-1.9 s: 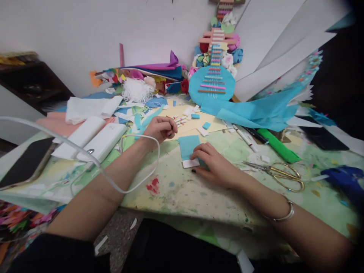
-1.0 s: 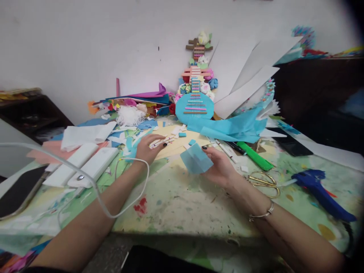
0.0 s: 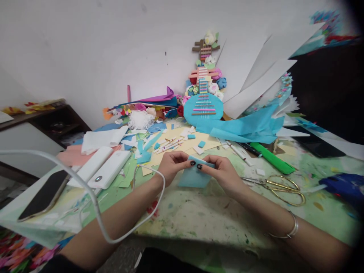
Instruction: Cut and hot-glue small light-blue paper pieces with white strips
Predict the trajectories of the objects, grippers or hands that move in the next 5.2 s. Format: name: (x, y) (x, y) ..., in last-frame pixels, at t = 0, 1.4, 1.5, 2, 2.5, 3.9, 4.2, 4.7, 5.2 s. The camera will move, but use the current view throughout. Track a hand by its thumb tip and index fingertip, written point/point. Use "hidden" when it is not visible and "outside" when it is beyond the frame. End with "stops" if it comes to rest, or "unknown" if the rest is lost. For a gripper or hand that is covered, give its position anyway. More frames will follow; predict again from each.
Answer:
light-blue paper piece with white strip: (195, 174) (192, 157) (192, 159) (196, 166) (196, 166) (200, 167) stops
left hand: (197, 164)/(192, 161) (184, 145)/(189, 159) (186, 147)/(192, 157) (195, 168)/(191, 157) (192, 167)/(188, 156) (197, 177)/(195, 158) (196, 178)/(196, 157) (193, 181)/(199, 158) (194, 184)/(198, 153)
right hand: (199, 165)/(201, 169) (203, 167)/(195, 165) (202, 171)/(194, 171) (203, 181)/(198, 179) (202, 181)/(198, 180) (211, 166)/(211, 152) (207, 174)/(203, 154) stops

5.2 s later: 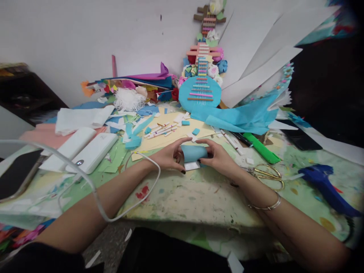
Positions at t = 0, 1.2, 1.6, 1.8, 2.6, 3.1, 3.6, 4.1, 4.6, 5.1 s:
light-blue paper piece with white strip: (193, 155) (194, 155) (199, 162) (199, 161) (201, 163) (200, 162) (201, 161) (197, 158) (200, 168) (196, 181)
blue hot glue gun: (324, 180) hidden hidden (243, 200) (226, 194) (236, 197) (249, 195) (345, 179) (328, 188) (328, 188)
left hand: (187, 171)/(192, 140) (192, 162)/(190, 134) (194, 167)/(196, 139) (194, 168)/(197, 141) (193, 170)/(198, 143) (195, 168)/(196, 142) (194, 167)/(195, 141) (194, 159)/(190, 136) (195, 166)/(194, 140) (192, 179)/(201, 146)

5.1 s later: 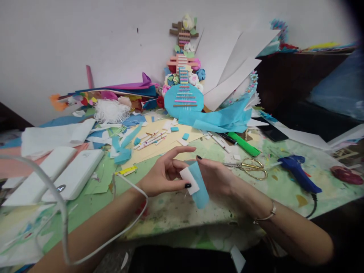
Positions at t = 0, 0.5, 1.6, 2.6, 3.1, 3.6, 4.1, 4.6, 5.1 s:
light-blue paper piece with white strip: (195, 184) (205, 171) (199, 176) (190, 181) (188, 181) (195, 178) (198, 180) (199, 182) (199, 184)
left hand: (191, 183)/(194, 151) (190, 177)/(191, 152) (187, 168)/(184, 170) (190, 171)/(185, 175) (195, 174)/(188, 175) (198, 181)/(191, 181) (197, 186)/(195, 184) (197, 190)/(197, 189) (195, 181)/(197, 187)
right hand: (197, 158)/(185, 166) (214, 158)/(213, 160) (213, 182)/(208, 181) (181, 201)/(183, 200) (173, 201)/(181, 211) (173, 199)/(176, 208) (176, 205)/(177, 213) (177, 206)/(179, 214) (174, 210)/(180, 219)

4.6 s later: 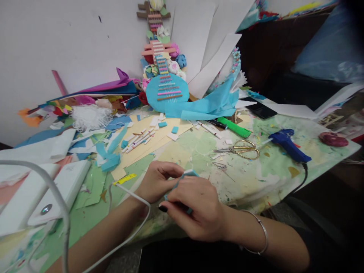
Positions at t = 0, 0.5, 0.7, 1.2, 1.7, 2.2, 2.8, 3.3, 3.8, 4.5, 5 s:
light-blue paper piece with white strip: (188, 174) (189, 176) (198, 185) (186, 177) (187, 177) (180, 161) (175, 157) (177, 157) (178, 156) (181, 153) (182, 154)
left hand: (189, 183)/(189, 181) (183, 175)/(188, 179) (191, 183)/(184, 181) (185, 164)/(181, 168) (186, 166)/(183, 169) (174, 156)/(173, 152) (166, 149)/(159, 137) (170, 152)/(166, 140) (171, 153)/(170, 146) (169, 153)/(172, 145) (175, 156)/(175, 148)
right hand: (165, 204)/(169, 212) (165, 208)/(174, 215) (167, 205)/(171, 213) (191, 178)/(193, 168) (193, 173)/(192, 172) (184, 155)/(182, 156) (181, 161)/(174, 142) (178, 148)/(174, 140) (180, 152)/(174, 150) (178, 154)/(175, 147) (178, 151)/(178, 149)

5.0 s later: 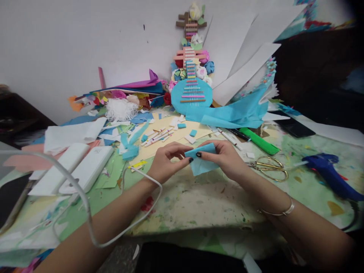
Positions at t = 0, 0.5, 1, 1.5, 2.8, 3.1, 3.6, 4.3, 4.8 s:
light-blue paper piece with white strip: (201, 159) (201, 158) (201, 159) (200, 158) (199, 153) (201, 152) (197, 148) (198, 149) (198, 154)
left hand: (193, 158)/(194, 151) (194, 158)/(191, 154) (193, 158)/(194, 147) (192, 158)/(191, 151) (190, 154)/(188, 141) (189, 153)/(192, 148) (191, 152)/(188, 151) (193, 157)/(188, 151) (195, 157)/(193, 155)

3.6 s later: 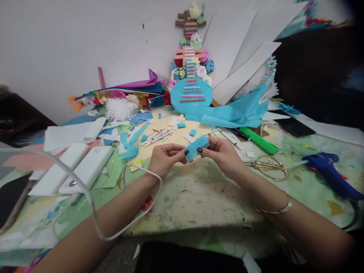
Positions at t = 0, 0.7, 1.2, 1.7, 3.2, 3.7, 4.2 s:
light-blue paper piece with white strip: (196, 148) (198, 149) (197, 154) (194, 157) (197, 155) (194, 155) (194, 156)
left hand: (190, 152)/(188, 150) (192, 156)/(188, 150) (194, 157)/(193, 155) (193, 161)/(189, 156) (193, 163)/(193, 162) (186, 157)/(190, 149) (186, 159)/(190, 150)
right hand: (199, 151)/(197, 147) (196, 150)/(195, 149) (194, 156)/(193, 155) (196, 157)/(196, 155) unknown

